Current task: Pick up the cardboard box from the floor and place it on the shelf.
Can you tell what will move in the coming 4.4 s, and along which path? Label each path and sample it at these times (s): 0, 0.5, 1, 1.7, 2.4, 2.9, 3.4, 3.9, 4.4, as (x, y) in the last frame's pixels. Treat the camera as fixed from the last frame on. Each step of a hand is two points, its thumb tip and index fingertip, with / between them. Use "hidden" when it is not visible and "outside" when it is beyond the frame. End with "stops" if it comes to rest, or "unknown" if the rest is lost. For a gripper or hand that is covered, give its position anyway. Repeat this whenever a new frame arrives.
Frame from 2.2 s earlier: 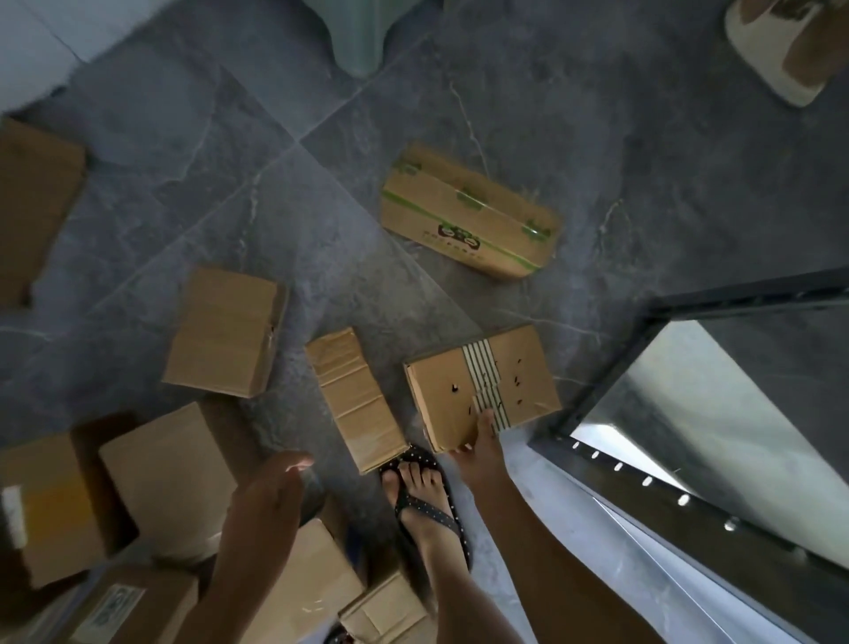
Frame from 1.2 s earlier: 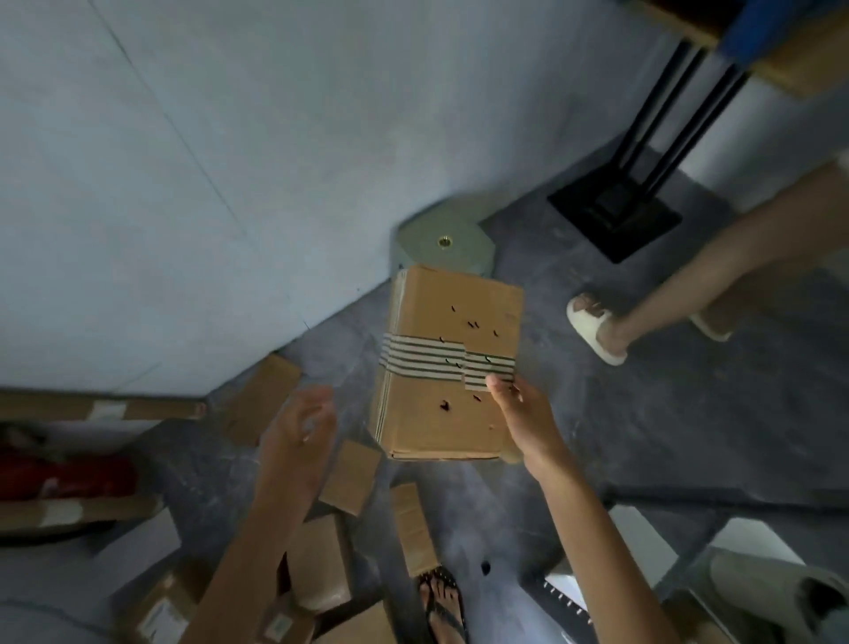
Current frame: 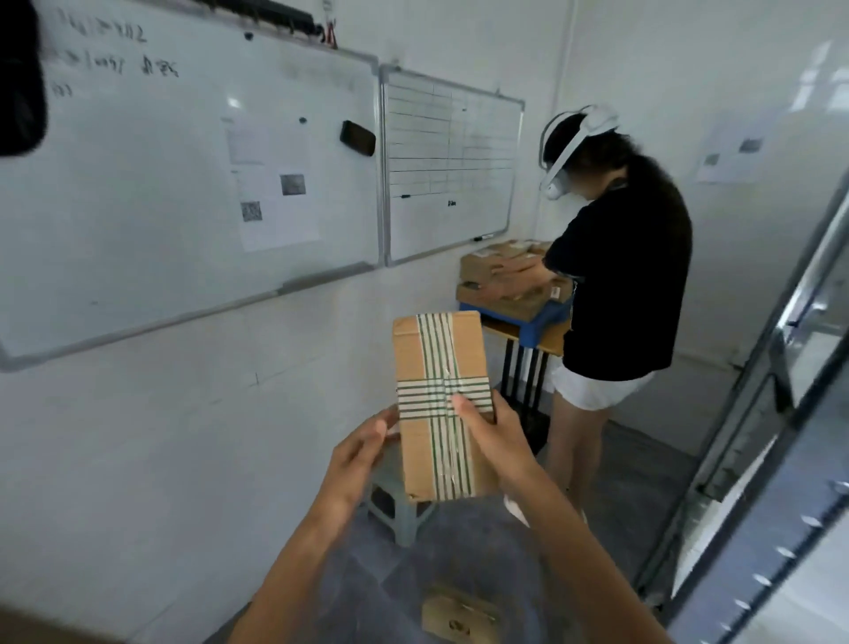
cardboard box with green-striped tape: (444, 405) (428, 437) (501, 472) outside hidden hidden hidden hidden hidden
left hand: (392, 421)/(404, 404) (368, 460)/(392, 428) (447, 485)/(446, 436) outside unknown
right hand: (454, 396)/(458, 387) (506, 435)/(471, 426) (556, 492)/(561, 448) unknown

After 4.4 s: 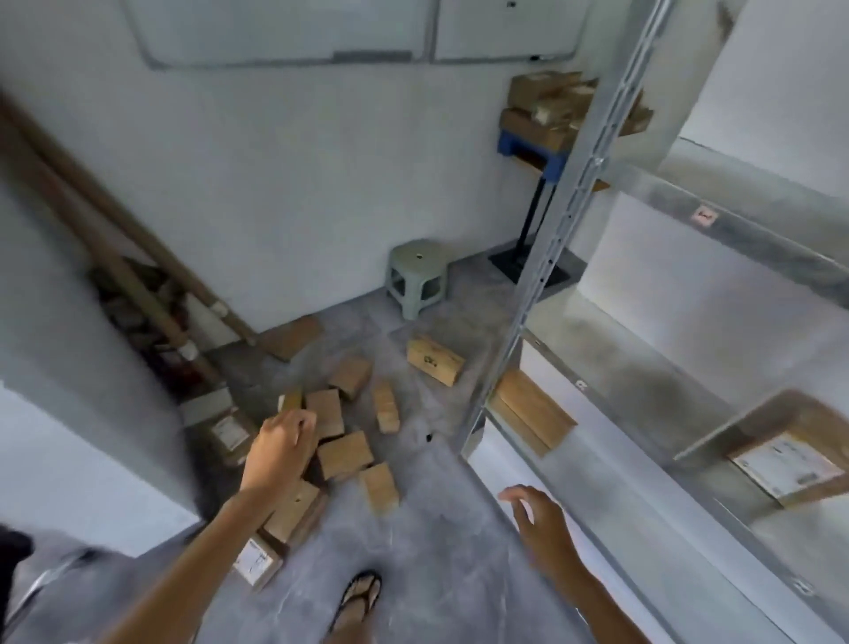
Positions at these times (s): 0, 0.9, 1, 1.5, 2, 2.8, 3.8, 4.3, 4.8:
small cardboard box with white label: (379, 487) (379, 487) (379, 487) (378, 479) (377, 330) (390, 97) (687, 150) outside outside
left hand: (306, 424)/(311, 432) (332, 481)/(333, 485) (343, 489)/(342, 489) (358, 490)/(361, 484) (366, 334)/(355, 324) (358, 80)/(349, 47) (666, 131)/(683, 88) outside outside
right hand: (514, 505)/(501, 504) (401, 469)/(401, 473) (398, 477)/(399, 476) (386, 488)/(392, 480) (400, 340)/(399, 337) (440, 103)/(415, 102) (722, 191)/(766, 154) outside unknown

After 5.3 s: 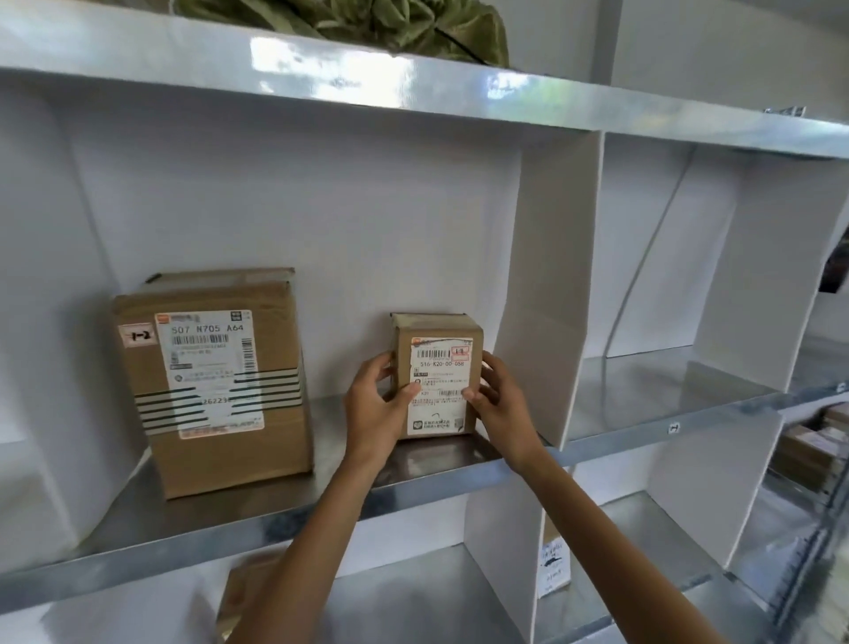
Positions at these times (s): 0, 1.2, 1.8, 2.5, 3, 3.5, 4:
left hand: (419, 384)/(399, 351) outside unknown
right hand: (466, 387)/(472, 354) outside unknown

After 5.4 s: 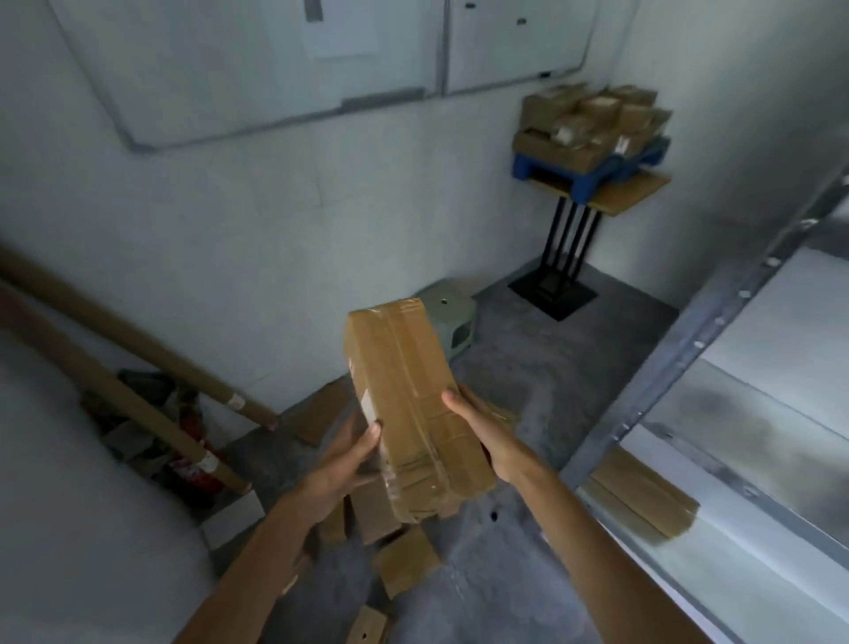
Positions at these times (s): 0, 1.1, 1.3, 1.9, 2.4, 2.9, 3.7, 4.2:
long cardboard box with clear tape: (417, 408) outside outside outside hidden hidden hidden hidden
left hand: (376, 423)/(381, 408) outside outside unknown
right hand: (439, 392)/(437, 384) outside outside unknown

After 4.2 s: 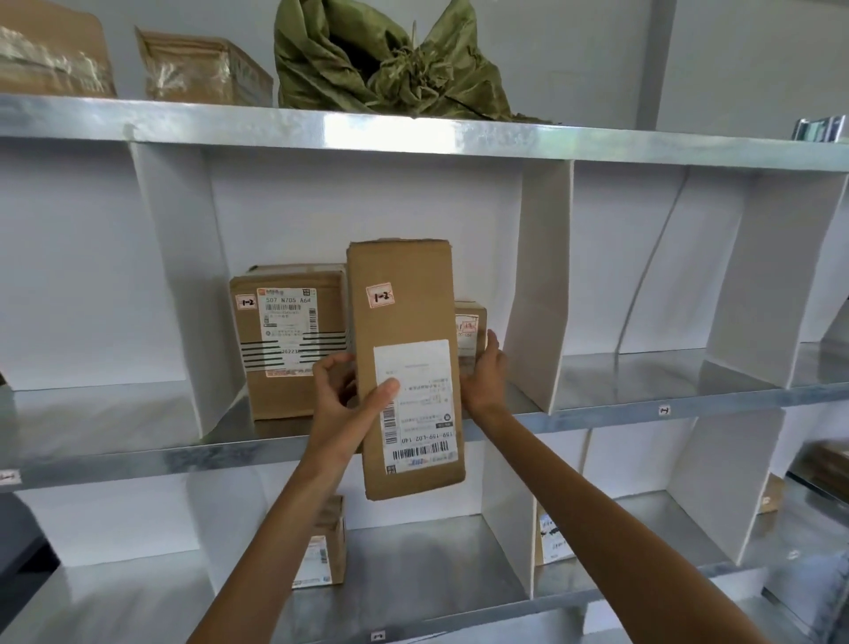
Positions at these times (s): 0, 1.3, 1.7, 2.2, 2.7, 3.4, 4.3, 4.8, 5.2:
small cardboard box with white label: (470, 336) (520, 367) (579, 388) (646, 362) (591, 348) (581, 345) hidden hidden hidden
long cardboard box with clear tape: (405, 368) (422, 404) (497, 422) (484, 344) (456, 323) (460, 318) hidden hidden hidden
left hand: (394, 384)/(355, 357) (416, 422)/(370, 386) (499, 443)/(433, 406) (484, 366)/(440, 333) (452, 340)/(427, 311) (452, 346)/(419, 320) unknown
right hand: (441, 357)/(483, 331) (485, 391)/(575, 339) (569, 424)/(666, 360) (650, 383)/(742, 339) (576, 355)/(645, 322) (573, 364)/(645, 328) outside unknown

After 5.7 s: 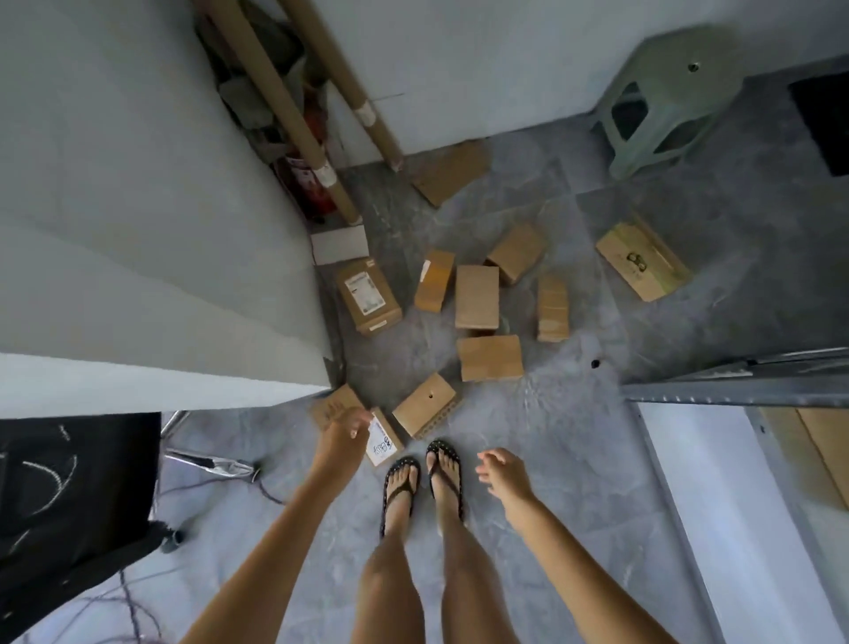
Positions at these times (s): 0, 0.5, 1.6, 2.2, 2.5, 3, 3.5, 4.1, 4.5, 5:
patterned cardboard box with a hole: (426, 405) (426, 405) outside hidden hidden hidden hidden hidden hidden hidden
left hand: (359, 430)/(372, 423) (398, 408)/(399, 394) outside unknown
right hand: (485, 458)/(474, 460) (439, 418)/(440, 424) outside unknown

